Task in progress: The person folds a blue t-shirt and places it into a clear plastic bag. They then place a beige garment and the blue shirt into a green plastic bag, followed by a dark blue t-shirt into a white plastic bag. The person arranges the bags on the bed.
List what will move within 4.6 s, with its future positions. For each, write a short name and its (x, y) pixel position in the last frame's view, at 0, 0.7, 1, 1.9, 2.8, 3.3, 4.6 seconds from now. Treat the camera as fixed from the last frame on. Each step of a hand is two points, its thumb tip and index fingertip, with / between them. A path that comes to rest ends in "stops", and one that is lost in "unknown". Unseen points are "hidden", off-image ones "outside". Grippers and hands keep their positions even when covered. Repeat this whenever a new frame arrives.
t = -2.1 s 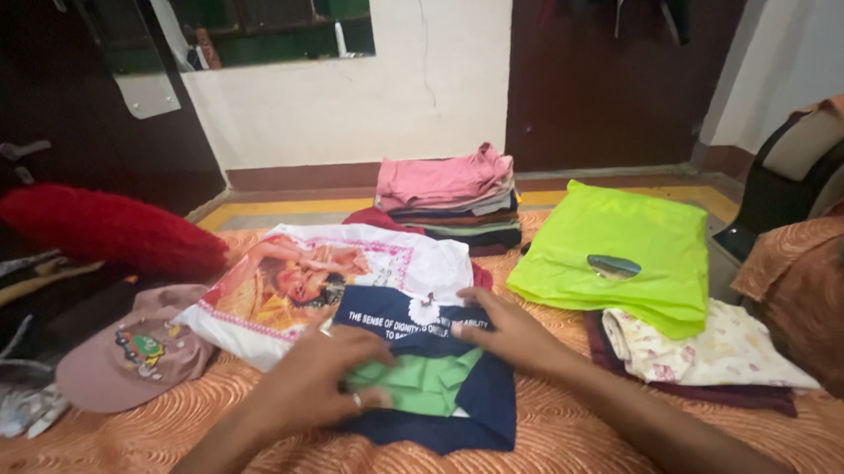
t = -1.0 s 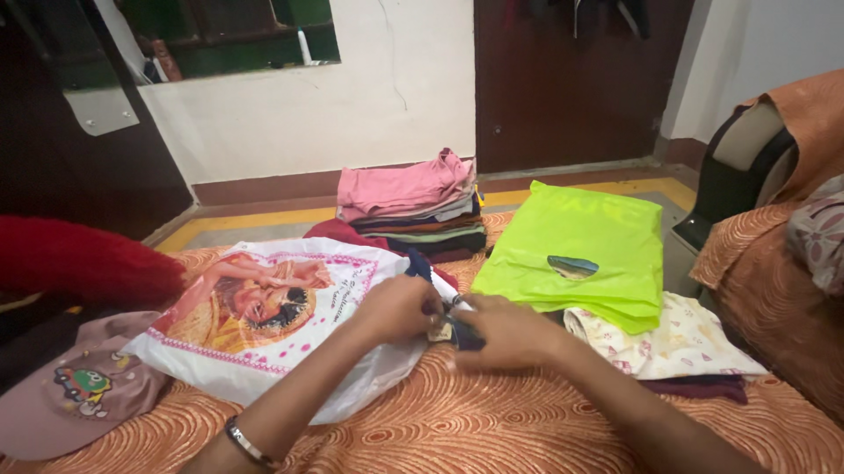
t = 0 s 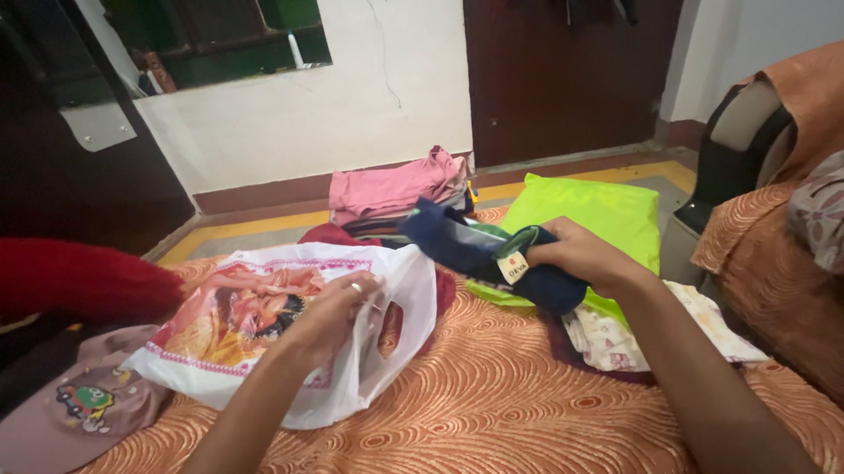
navy and green t-shirt: (491, 259) (382, 314) hidden hidden hidden hidden hidden
white printed plastic bag: (280, 327) (253, 325) (242, 319) (268, 336) (280, 332) (304, 329) (274, 153)
left hand: (376, 280)/(382, 291) (380, 256)/(387, 241) (385, 234)/(378, 217) (335, 250)/(343, 226) (274, 285)/(267, 265) (282, 282)/(276, 274) (150, 224)/(145, 206)
right hand: (530, 260)/(522, 260) (427, 307)/(416, 301) (336, 300)/(329, 290) (288, 283)/(276, 273) (386, 321)/(379, 313) (407, 210)/(420, 213) outside

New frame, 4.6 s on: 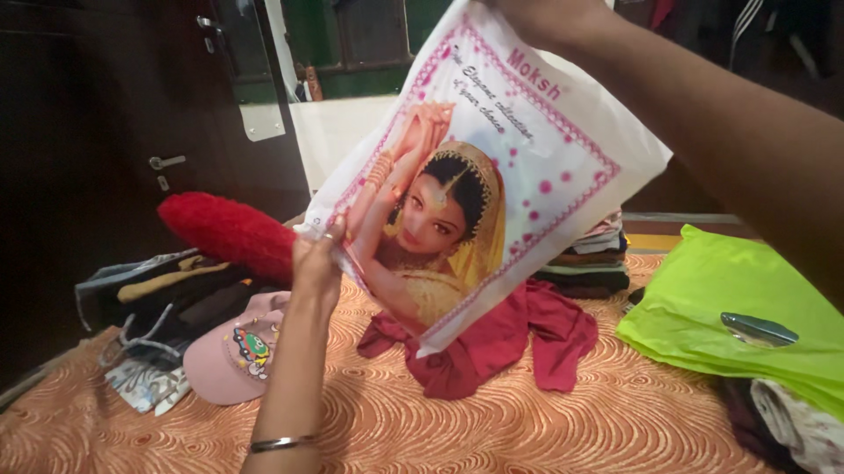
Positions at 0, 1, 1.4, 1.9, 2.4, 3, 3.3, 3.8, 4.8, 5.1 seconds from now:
white printed plastic bag: (475, 178) (442, 351) (441, 357) (454, 374) (462, 369) (448, 363) (451, 327) (433, 340) (456, 356) (456, 356)
lime green plastic bag: (745, 312) (745, 312) (745, 312) (745, 312) (745, 312) (745, 312) (745, 312) (794, 293) (579, 165) (441, 269)
left hand: (341, 222)/(338, 205) (408, 305)/(408, 304) (415, 297)/(399, 311) (410, 300)/(392, 314) (424, 283)/(405, 296) (351, 304)/(344, 313) (321, 264)/(323, 255) (463, 315)/(456, 295) (410, 260)/(429, 221) (347, 240)/(341, 226)
right hand: outside/(480, 16) (442, 295)/(443, 279) (438, 304)/(451, 299) (506, 305)/(530, 318) (528, 288)/(529, 287) (548, 281)/(546, 285) (566, 203)/(563, 214) (709, 359)/(675, 288) (664, 33)/(647, 42) (513, 182)/(507, 179)

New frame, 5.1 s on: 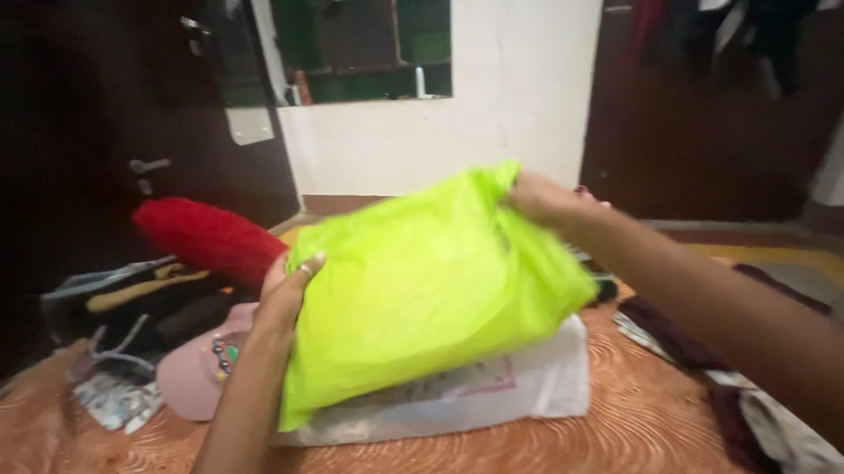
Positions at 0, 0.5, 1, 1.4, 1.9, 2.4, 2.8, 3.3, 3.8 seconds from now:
lime green plastic bag: (422, 290) (414, 356) stops
left hand: (322, 258)/(317, 243) (345, 290)/(339, 268) (368, 312)/(359, 306) (377, 301)/(371, 297) (332, 282)/(329, 276) (157, 286)/(129, 258) outside outside (25, 231)/outside
right hand: (496, 199)/(490, 195) (400, 263)/(400, 248) (406, 278)/(422, 277) (415, 275)/(432, 274) (419, 284)/(438, 284) (253, 249)/(264, 234) outside/(15, 272) (4, 320)/outside (88, 165)/(41, 107)

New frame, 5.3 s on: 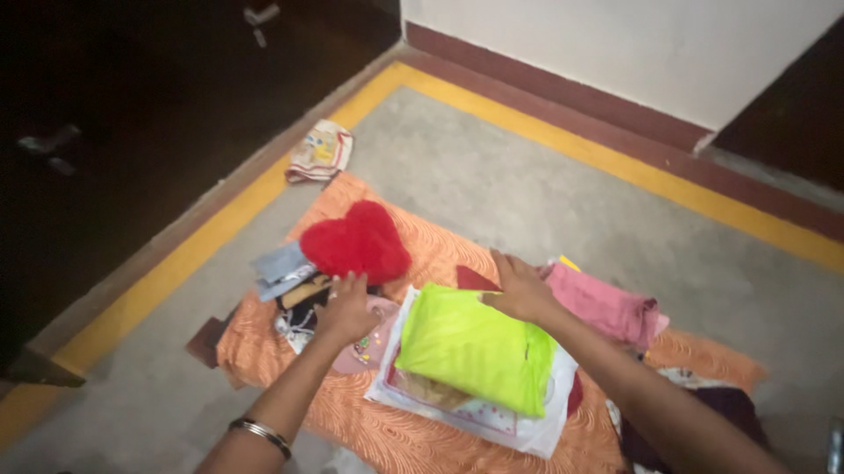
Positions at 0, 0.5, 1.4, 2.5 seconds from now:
white printed plastic bag: (468, 402) (468, 402) (464, 351) (210, 392)
lime green plastic bag: (475, 349) (475, 349) (429, 275) outside
left hand: (376, 315)/(360, 271) (452, 373)/(459, 329) (376, 341)/(374, 320) (202, 438)/(207, 408)
right hand: (479, 298)/(495, 248) (547, 362)/(570, 347) (524, 353)/(527, 350) (230, 298)/(231, 325)

